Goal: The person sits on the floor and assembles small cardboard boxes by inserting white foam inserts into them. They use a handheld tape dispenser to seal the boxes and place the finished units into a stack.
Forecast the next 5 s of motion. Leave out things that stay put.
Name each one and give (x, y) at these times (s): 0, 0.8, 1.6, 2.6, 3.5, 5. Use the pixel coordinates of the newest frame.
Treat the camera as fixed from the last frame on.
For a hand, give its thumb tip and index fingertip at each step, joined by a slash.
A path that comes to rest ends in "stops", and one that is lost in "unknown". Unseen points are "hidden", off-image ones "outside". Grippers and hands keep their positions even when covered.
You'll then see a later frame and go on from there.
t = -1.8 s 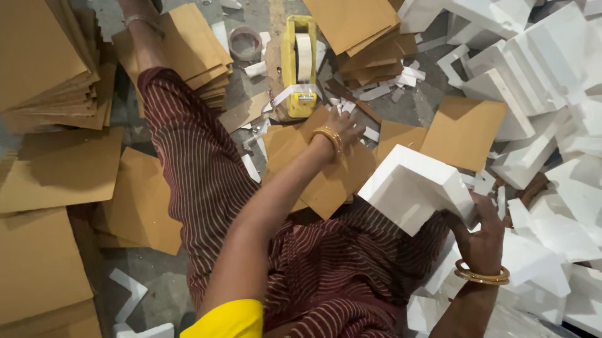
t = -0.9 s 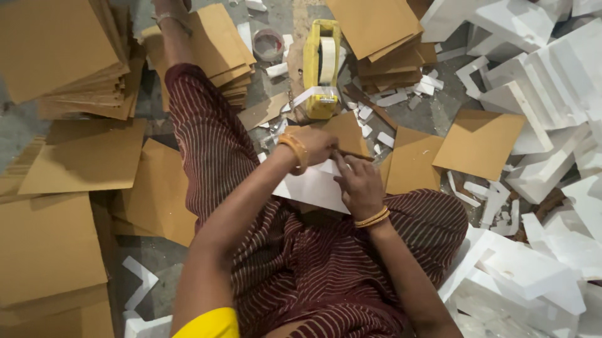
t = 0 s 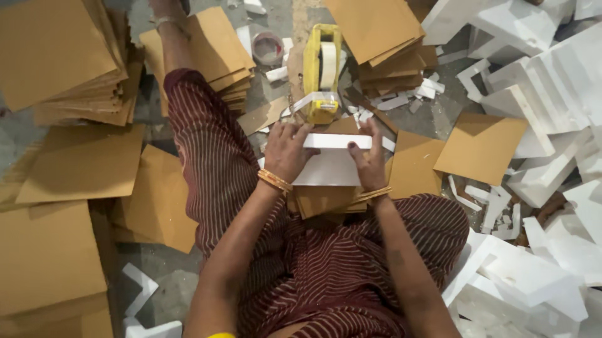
white foam corner piece: (327, 158) (334, 162) (334, 161) (333, 160) (328, 142) (328, 139)
brown cardboard sheet: (325, 196) (331, 199) (332, 199) (333, 198) (316, 205) (323, 201)
brown cardboard sheet: (481, 147) (474, 148) (413, 152) (403, 154) (309, 178) (318, 171)
left hand: (315, 153)/(309, 126) (327, 156)/(320, 133) (325, 155)/(318, 132) (326, 153)/(320, 130) (312, 149)/(319, 129) (323, 155)/(310, 132)
right hand: (345, 143)/(365, 117) (486, 155)/(503, 152) (415, 175)/(415, 162) (415, 155)/(430, 142) (333, 162)/(325, 146) (330, 149)/(355, 126)

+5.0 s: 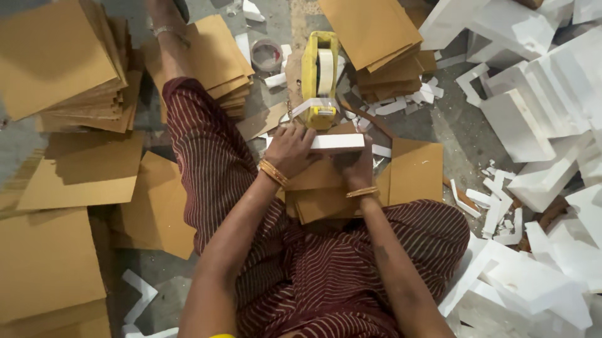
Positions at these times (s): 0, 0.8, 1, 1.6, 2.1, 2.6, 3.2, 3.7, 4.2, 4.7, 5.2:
white foam corner piece: (327, 142) (319, 144) (321, 146) (319, 143) (307, 140) (307, 139) (310, 137) (314, 138) stops
left hand: (323, 157)/(310, 134) (277, 130)/(280, 138) (279, 134)/(281, 141) (302, 145)/(290, 130) (317, 151)/(306, 126) (303, 146)/(306, 126) (303, 142)/(304, 128) (306, 142)/(308, 128) (304, 146)/(307, 127) (307, 146)/(308, 127) (306, 146)/(313, 131)
right hand: (329, 152)/(355, 129) (329, 157)/(355, 135) (326, 159)/(348, 139) (324, 152)/(348, 131) (316, 153)/(335, 125) (358, 129)/(353, 107) (342, 150)/(340, 150) (345, 153)/(348, 148) (334, 122)/(330, 127) (334, 127)/(338, 130) (345, 121)/(346, 116)

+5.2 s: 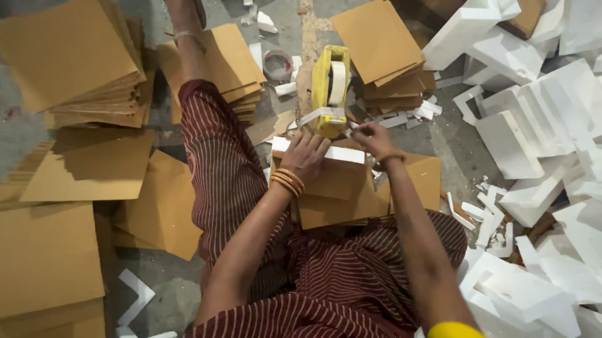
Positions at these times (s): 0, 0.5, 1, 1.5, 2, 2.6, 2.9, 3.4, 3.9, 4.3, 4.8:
white foam corner piece: (325, 152) (346, 158) (344, 152) (362, 154) (355, 151) (355, 160) (356, 159) (356, 161) (354, 161) (369, 129) (331, 160)
brown cardboard sheet: (329, 210) (348, 215) (349, 212) (353, 217) (350, 215) (352, 218) (352, 218) (352, 219) (353, 220) hidden hidden
brown cardboard sheet: (329, 179) (340, 183) (339, 179) (357, 181) (347, 178) (349, 186) (347, 186) (348, 187) (349, 190) (367, 168) (335, 187)
left hand: (317, 155)/(325, 141) (305, 159)/(313, 139) (309, 164)/(318, 144) (322, 165)/(330, 141) (322, 164)/(325, 147) (315, 173)/(320, 144) (314, 171)/(319, 144) (317, 167)/(317, 152) (322, 169)/(319, 150) (344, 171)/(337, 150) (329, 168)/(333, 150)
right hand: (353, 134)/(354, 129) (381, 178)/(374, 151) (346, 125)/(346, 124) (335, 172)/(332, 170) (353, 152)/(358, 150) (335, 136)/(338, 146) (336, 144)/(343, 146) (342, 153)/(350, 150) (338, 175)/(336, 149) (378, 165)/(385, 155) (375, 182)/(371, 181)

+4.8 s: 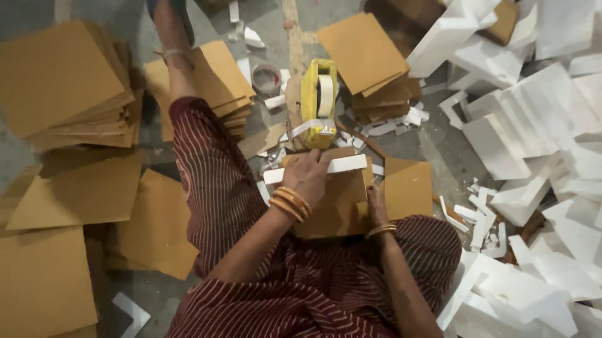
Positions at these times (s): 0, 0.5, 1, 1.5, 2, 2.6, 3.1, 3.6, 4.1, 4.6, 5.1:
white foam corner piece: (325, 166) (324, 165) (317, 163) (314, 161) (315, 160) (317, 160) (314, 162) (317, 162) (316, 162) (332, 167) (339, 160)
brown cardboard sheet: (329, 192) (327, 191) (322, 189) (317, 188) (316, 188) (317, 188) (317, 188) (317, 188) (317, 191) (329, 191) (329, 186)
left hand: (323, 174)/(327, 157) (321, 166)/(323, 158) (307, 165)/(314, 157) (315, 166)/(316, 153) (310, 167)/(314, 155) (334, 172)/(316, 151) (323, 172)/(319, 150) (328, 175)/(321, 155) (327, 175)/(321, 157) (296, 174)/(301, 157) (313, 168)/(314, 151)
right hand: (368, 185)/(365, 185) (374, 189)/(363, 182) (361, 189)/(355, 182) (331, 124)/(331, 125) (338, 178)/(337, 176) (339, 179)/(349, 168) (331, 140)/(330, 150) (333, 156)/(328, 156) (334, 177)/(330, 155) (368, 167)/(364, 145) (339, 148)/(336, 148)

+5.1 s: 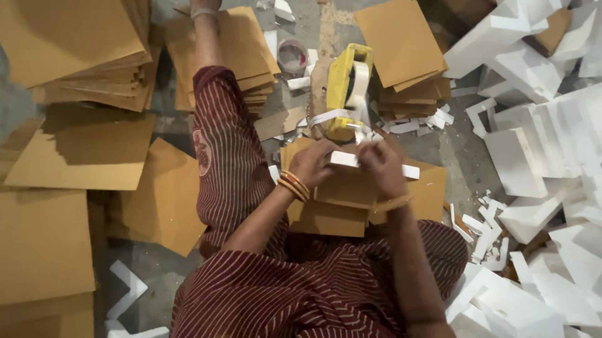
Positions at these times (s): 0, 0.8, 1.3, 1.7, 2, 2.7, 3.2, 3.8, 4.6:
white foam corner piece: (362, 163) (378, 163) (370, 166) (364, 167) (360, 166) (367, 168) (366, 167) (108, 157) hidden
brown cardboard sheet: (348, 189) (360, 189) (359, 193) (356, 194) (351, 193) (353, 196) (360, 195) hidden hidden
brown cardboard sheet: hidden hidden hidden hidden hidden (322, 217) (322, 217) (322, 217) (345, 200)
left hand: (333, 168)/(337, 150) (333, 173)/(340, 154) (328, 174)/(339, 151) (331, 167)/(335, 156) (332, 170)/(334, 155) (356, 173)/(357, 139) (336, 174)/(336, 143) (320, 168)/(316, 150) (324, 184)/(322, 154)
right hand: (364, 151)/(360, 150) (372, 171)/(372, 171) (353, 145)/(355, 150) (355, 157)/(356, 152) (372, 153)/(377, 150) (373, 184)/(375, 161) (392, 189)/(394, 165) (338, 207)/(344, 187) (505, 331)/(535, 306)

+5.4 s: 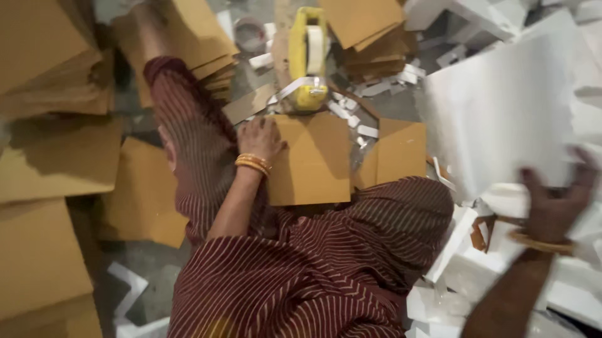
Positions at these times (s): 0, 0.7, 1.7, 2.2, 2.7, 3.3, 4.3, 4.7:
white foam corner piece: (503, 117) (316, 182) (318, 180) (322, 178) (315, 161) (312, 162) (320, 164) (320, 164)
brown cardboard sheet: (307, 160) (312, 141) (329, 144) (328, 153) (315, 195) (312, 195) (317, 197) (317, 196)
brown cardboard sheet: (401, 150) (401, 150) (401, 150) (401, 150) (401, 150) (401, 150) (406, 153) (390, 167)
left hand: (283, 140)/(272, 120) (281, 140)/(272, 119) (326, 154)/(310, 133) (317, 171)/(314, 154) (297, 158)/(290, 140) (297, 146)/(277, 122) (314, 162)/(301, 143) (312, 163)/(299, 142)
right hand: (522, 174)/(567, 153) (355, 175)/(354, 157) (346, 176)/(346, 153) (358, 170)/(356, 145) (330, 156)/(350, 133) (329, 157)/(349, 130) (407, 163)/(431, 153) (420, 139)/(425, 135)

